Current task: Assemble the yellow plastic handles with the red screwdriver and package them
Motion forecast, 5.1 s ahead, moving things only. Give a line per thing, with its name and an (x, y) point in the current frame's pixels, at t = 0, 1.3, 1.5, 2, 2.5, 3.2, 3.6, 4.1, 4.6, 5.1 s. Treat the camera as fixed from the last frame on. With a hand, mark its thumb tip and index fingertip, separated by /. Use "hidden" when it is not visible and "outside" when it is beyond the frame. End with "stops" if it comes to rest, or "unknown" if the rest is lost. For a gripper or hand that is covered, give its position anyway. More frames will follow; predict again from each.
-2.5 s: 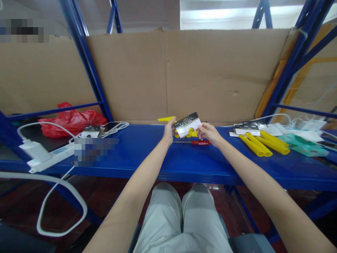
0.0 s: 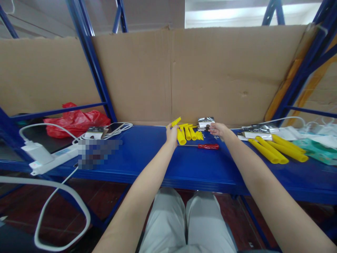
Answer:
yellow T-shaped plastic handle: (179, 132) (179, 132) (179, 133) (179, 132) (180, 132) (179, 132) (179, 132) (177, 132) (158, 137) (157, 139)
left hand: (178, 127)/(174, 121) (179, 126)/(175, 121) (179, 126)/(175, 121) (179, 127)/(174, 121) (179, 126)/(174, 121) (179, 127)/(173, 121) (179, 126)/(175, 121) (179, 128)/(178, 125) (164, 133)/(163, 130) (164, 135)/(165, 132)
right hand: (210, 125)/(210, 124) (200, 128)/(201, 125) (198, 127)/(200, 125) (204, 128)/(202, 125) (200, 130)/(203, 124) (202, 127)/(200, 126) (204, 127)/(202, 125) (210, 135)/(205, 135) (211, 135)/(206, 136) (210, 138)/(205, 139)

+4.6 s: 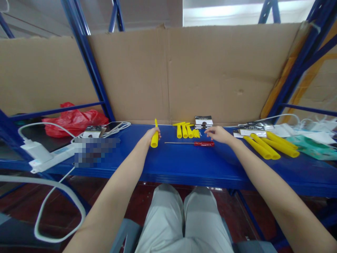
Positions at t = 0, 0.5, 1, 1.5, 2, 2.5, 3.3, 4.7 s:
yellow T-shaped plastic handle: (155, 135) (155, 138) (155, 141) (156, 141) (156, 141) (157, 141) (160, 141) (161, 141)
red screwdriver: (196, 143) (196, 143) (196, 143) (196, 144) (196, 143) (195, 135) (198, 129) (198, 129)
left hand: (161, 131)/(161, 128) (161, 133)/(162, 130) (162, 135)/(160, 130) (162, 134)/(158, 128) (163, 134)/(159, 128) (164, 134)/(161, 127) (168, 136)/(166, 128) (168, 136)/(166, 128)
right hand: (208, 133)/(203, 134) (206, 135)/(202, 137) (204, 138)/(201, 140) (197, 142)/(198, 143) (200, 145)/(200, 143) (200, 136)/(200, 135) (203, 131)/(204, 130) (203, 132)/(203, 130)

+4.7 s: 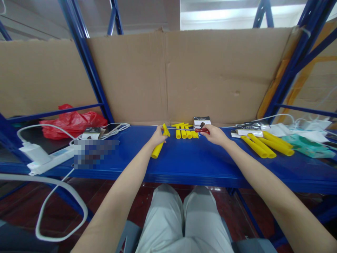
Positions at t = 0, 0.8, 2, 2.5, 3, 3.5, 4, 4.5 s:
right hand: (201, 132)/(201, 130) (201, 133)/(201, 131) (200, 135)/(201, 135) (201, 137)/(201, 133) (199, 138)/(201, 138) (198, 136)/(199, 135) (200, 140)/(200, 139) (200, 139)/(200, 139)

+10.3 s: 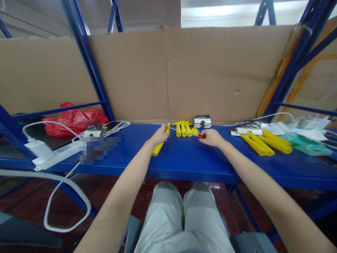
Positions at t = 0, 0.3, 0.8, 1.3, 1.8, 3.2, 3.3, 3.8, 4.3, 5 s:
red screwdriver: (197, 136) (198, 135) (198, 136) (198, 136) (198, 135) (200, 135) (200, 135) (199, 140) (198, 142) (200, 143)
right hand: (200, 138)/(201, 139) (200, 138)/(200, 138) (200, 138)/(201, 138) (200, 138)/(200, 138) (200, 138)/(201, 140) (203, 137)/(203, 138) (204, 138)/(204, 138) (199, 144)/(201, 143) (198, 144)/(198, 143) (179, 134)/(179, 132)

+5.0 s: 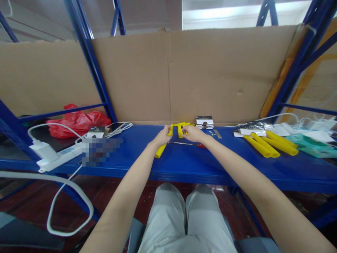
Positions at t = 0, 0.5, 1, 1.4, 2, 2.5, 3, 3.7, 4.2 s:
right hand: (181, 135)/(181, 134) (174, 129)/(173, 129) (179, 129)/(177, 130) (180, 130)/(178, 131) (179, 130)/(178, 132) (186, 125)/(184, 127) (220, 127)/(217, 128) (217, 134)/(215, 135) (215, 134)/(214, 135)

